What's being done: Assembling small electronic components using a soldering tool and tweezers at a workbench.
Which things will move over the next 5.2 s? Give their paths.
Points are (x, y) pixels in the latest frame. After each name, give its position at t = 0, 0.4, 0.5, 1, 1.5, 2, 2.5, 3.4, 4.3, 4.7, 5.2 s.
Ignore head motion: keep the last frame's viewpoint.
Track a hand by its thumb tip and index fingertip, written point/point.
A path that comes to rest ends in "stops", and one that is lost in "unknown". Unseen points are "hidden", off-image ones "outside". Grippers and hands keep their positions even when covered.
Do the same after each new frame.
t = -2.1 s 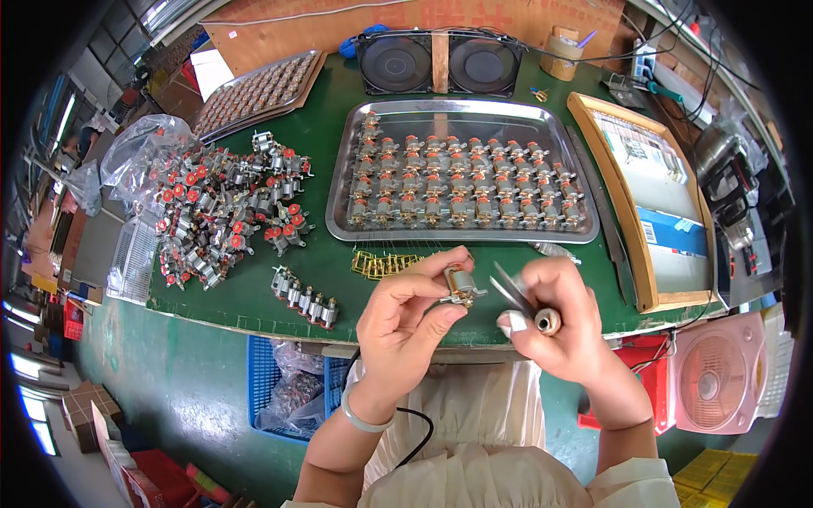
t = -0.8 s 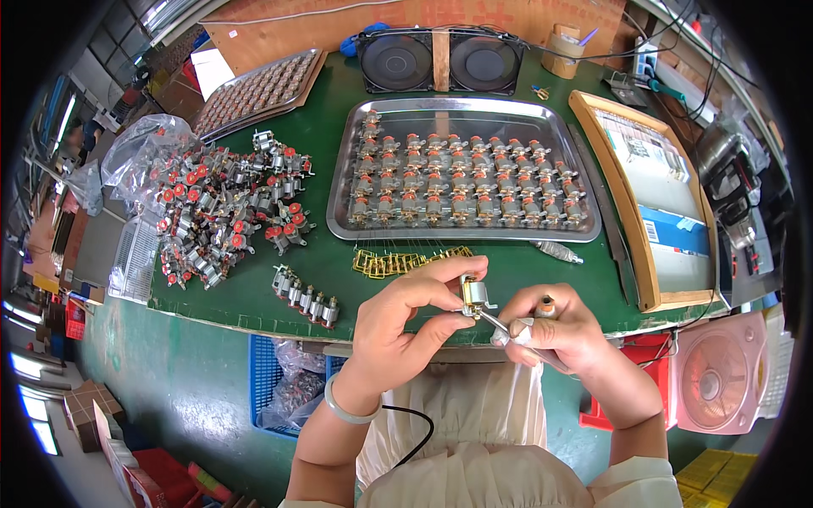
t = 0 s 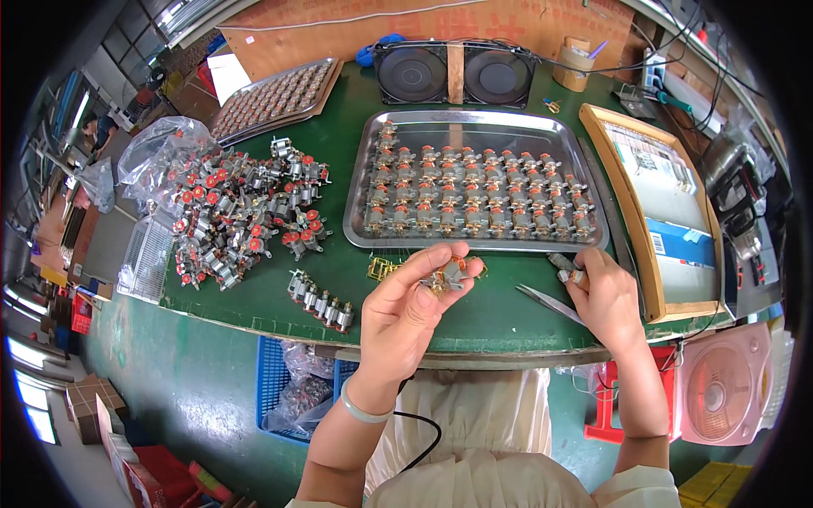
orange-handled screwdriver: (578, 277) (568, 338) (559, 349) (570, 295) (572, 312) hidden hidden (363, 306) (411, 323) (460, 287) (494, 288)
grey tape-wrapped tool: (561, 264) (522, 306) (515, 311) (510, 308) (541, 296) (565, 286) stops
small metal component with red cap: (448, 276) (454, 281) (455, 281) (460, 280) (524, 294) (584, 162) (573, 157) hidden hidden hidden hidden
small metal component with red cap: (344, 317) (344, 317) (344, 317) (344, 317) (344, 317) (344, 317) (344, 317) (341, 326) (369, 310) (390, 296) (377, 289)
left hand: (429, 294)/(448, 247) (456, 305)/(438, 272) (463, 308)/(442, 283) (470, 302)/(461, 295) (519, 312)/(510, 281) (509, 299)/(472, 244) (505, 299)/(497, 272) (342, 314)/(343, 294) (376, 314)/(369, 288) (392, 306)/(381, 281) (362, 294)/(368, 278)
right hand: (577, 281)/(586, 264) (539, 331)/(545, 302) (530, 334)/(538, 304) (533, 308)/(533, 320) (556, 315)/(554, 286) (597, 168)/(585, 156) (583, 161)/(571, 150) (363, 327)/(380, 304) (409, 322)/(398, 299) (433, 303)/(430, 285) (496, 287)/(469, 250)

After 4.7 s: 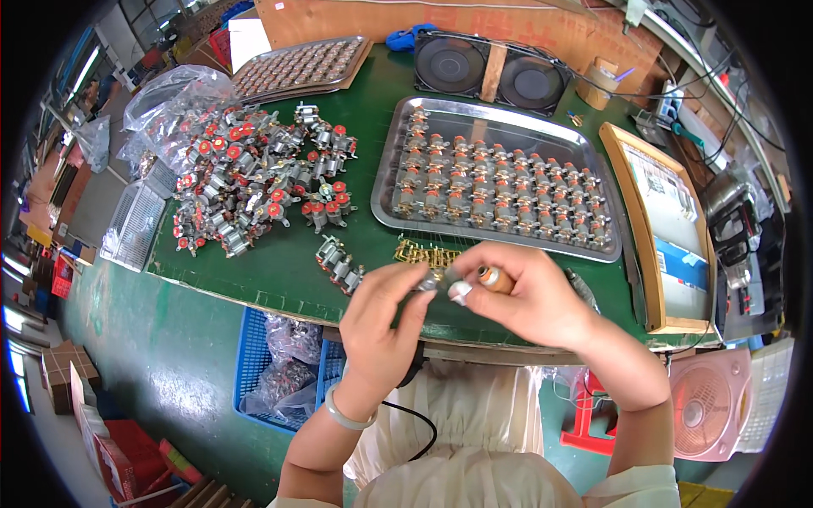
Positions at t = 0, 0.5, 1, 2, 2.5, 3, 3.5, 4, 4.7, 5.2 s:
orange-handled screwdriver: (495, 279) (519, 284) (540, 274) (543, 271) (540, 277) (542, 279) (543, 326) (506, 343) stops
small metal component with red cap: (431, 281) (415, 272) (486, 287) (489, 288) (490, 289) (488, 285) (440, 289) (453, 302) (452, 302) (435, 294)
small brass frame clip: hidden (506, 266) (514, 263) (489, 277) (490, 279) (486, 278) (439, 284) hidden hidden (428, 291)
left hand: (421, 292)/(417, 265) (395, 277)/(399, 261) (471, 293)/(470, 276) unknown
right hand: (467, 292)/(465, 274) (518, 284)/(503, 243) (532, 286)/(522, 219) (508, 285)/(500, 236) (508, 295)/(504, 243) (505, 296)/(508, 250) (531, 329)/(522, 299) (498, 359)/(502, 326) unknown

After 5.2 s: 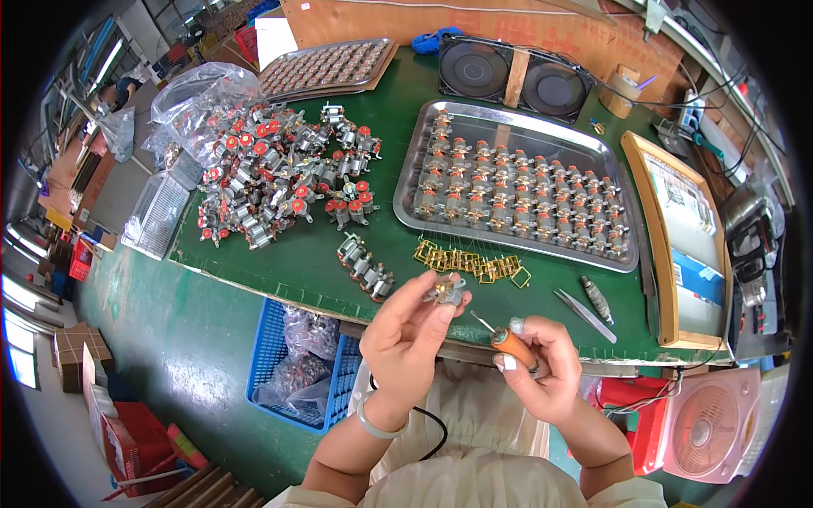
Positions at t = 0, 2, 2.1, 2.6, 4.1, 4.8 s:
orange-handled screwdriver: (512, 345) (505, 336) (511, 336) (535, 267) (521, 253) (531, 270)
small metal component with red cap: (448, 292) (448, 283) (444, 285) (484, 305) stops
left hand: (446, 310)/(431, 273) (435, 297)/(424, 258) (434, 295)/(425, 257) (479, 318)/(482, 288) stops
right hand: (500, 360)/(514, 328) (520, 306)/(492, 339) (524, 308)/(507, 332) (532, 285)/(544, 219) (533, 255)/(526, 204) (513, 258)/(550, 260)

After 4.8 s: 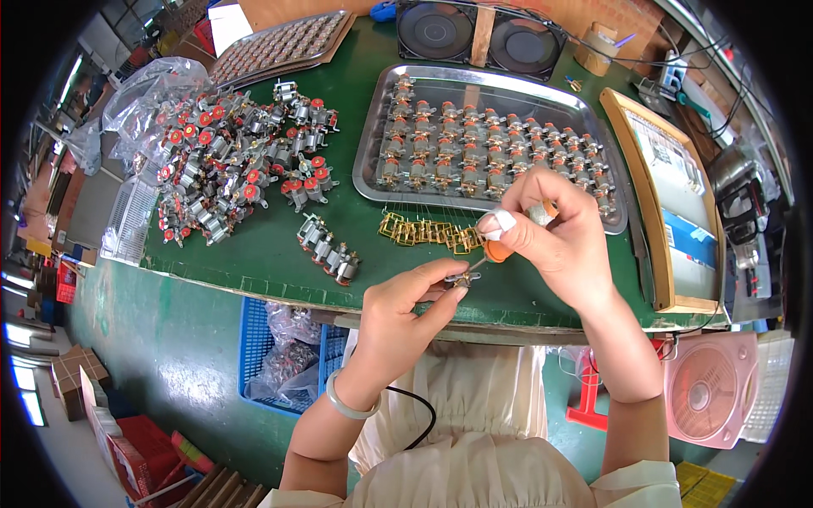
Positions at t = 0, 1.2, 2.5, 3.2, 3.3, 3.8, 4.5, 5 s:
orange-handled screwdriver: (511, 239) (564, 275) (506, 240) (548, 245) (570, 244) (512, 295) (525, 300) (527, 298)
small metal component with red cap: (461, 279) (474, 293) (462, 285) (453, 273) (453, 273) (456, 281) (459, 278) (462, 276)
small brass frame clip: hidden (472, 281) hidden (449, 270) stops
left hand: (458, 292)/(459, 264) (445, 281)/(468, 260) (453, 295)/(458, 266) (453, 293)/(452, 257) (437, 283)/(446, 250) (429, 273)/(440, 259) (437, 281)/(438, 265) (440, 282)/(438, 268)
right hand: (487, 226)/(531, 226) (522, 270)/(514, 258) (511, 254)/(507, 181) (538, 228)/(564, 218) (526, 258)/(539, 230) (476, 297)/(457, 285) (478, 300)/(471, 269) (483, 299)/(471, 270)

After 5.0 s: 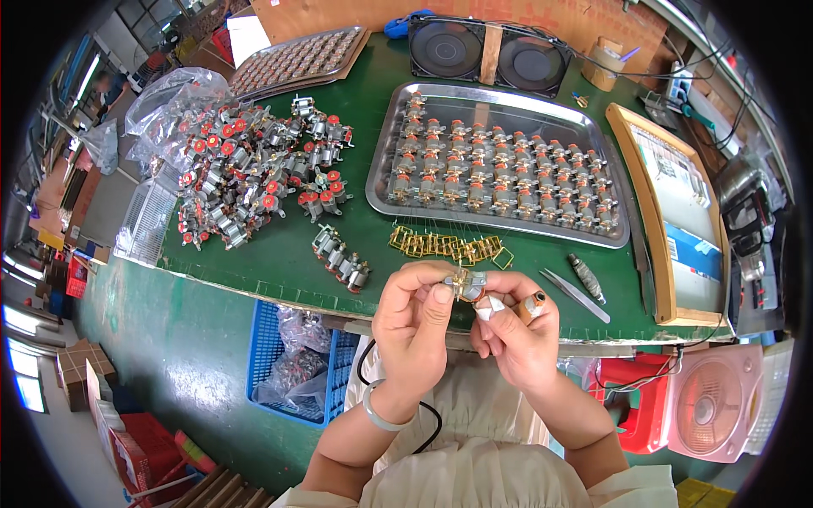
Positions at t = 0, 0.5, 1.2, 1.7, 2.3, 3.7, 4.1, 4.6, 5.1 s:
metal tweezers: (575, 295) (575, 295) (575, 295) (575, 295) (561, 276) (527, 288) (538, 296) (552, 306) (552, 306)
orange-handled screwdriver: (528, 307) (528, 304) (523, 304) (540, 301) (568, 288) (530, 302) (477, 298) hidden hidden
small metal component with red cap: (467, 284) (473, 283) (464, 272) (472, 272) (476, 271) (467, 271) (433, 260) (451, 107) (450, 111)
small brass frame clip: (459, 282) (462, 280) (457, 268) (465, 266) (470, 276) (463, 274) (427, 261) hidden hidden
left hand: (447, 289)/(445, 276) (451, 290)/(449, 278) (441, 280)/(439, 263) (445, 273)/(452, 257) (458, 278)/(463, 266) (470, 296)/(455, 261) (439, 291)/(411, 252) (400, 273)/(369, 257) (383, 271)/(376, 259)
right hand: (487, 307)/(476, 280) (491, 296)/(484, 278) (481, 298)/(482, 269) (505, 294)/(507, 272) (572, 287)/(578, 273) (534, 302)/(540, 282) (473, 296)/(466, 265) (465, 112)/(458, 104) (460, 112)/(455, 108)

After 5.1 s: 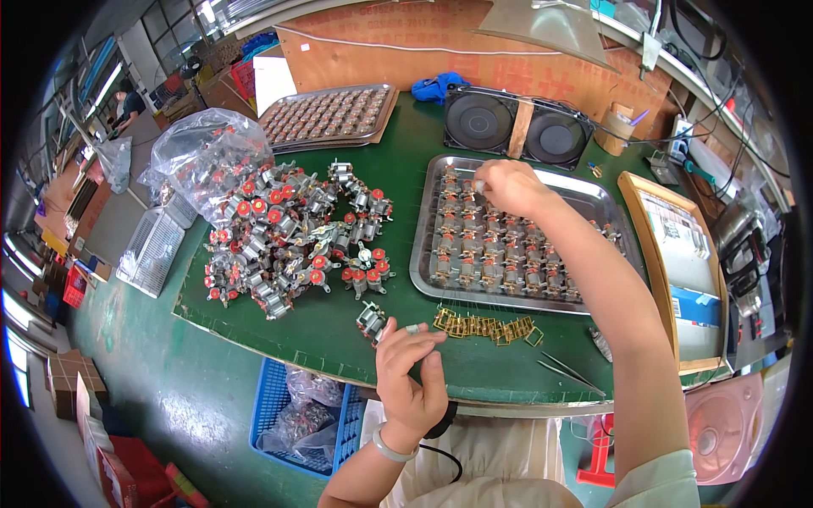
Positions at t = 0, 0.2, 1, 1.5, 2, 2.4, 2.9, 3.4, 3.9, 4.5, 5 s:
orange-handled screwdriver: hidden hidden (432, 342) (464, 366) (516, 334) (553, 341) (540, 350) (547, 351) (532, 351) (529, 352) (512, 377)
small metal component with red cap: hidden hidden hidden (419, 356) (423, 345) (409, 350) (436, 356) (488, 371) (474, 364) (474, 364) (445, 390)
small brass frame clip: (533, 337) (533, 337) (533, 337) (533, 337) (533, 337) (533, 337) (539, 334) (500, 366) (477, 355) (476, 356) (444, 384)
left hand: (428, 352)/(425, 343) (410, 346)/(419, 337) (406, 357)/(404, 333) (423, 365)/(419, 336) (429, 359)/(415, 332) (390, 352)/(394, 339) (426, 363)/(424, 349) (471, 373)/(473, 358) (462, 367)/(461, 351) (462, 367)/(460, 351) (435, 400)/(424, 381)
right hand: (487, 188)/(482, 183) (488, 196)/(482, 189) (420, 366)/(444, 345) (449, 364)/(443, 346) (489, 350)/(488, 327) (545, 344)/(542, 312) (542, 349)/(546, 307) (514, 372)/(509, 325) (496, 364)/(493, 327) (493, 366)/(491, 325) (471, 390)/(476, 351)

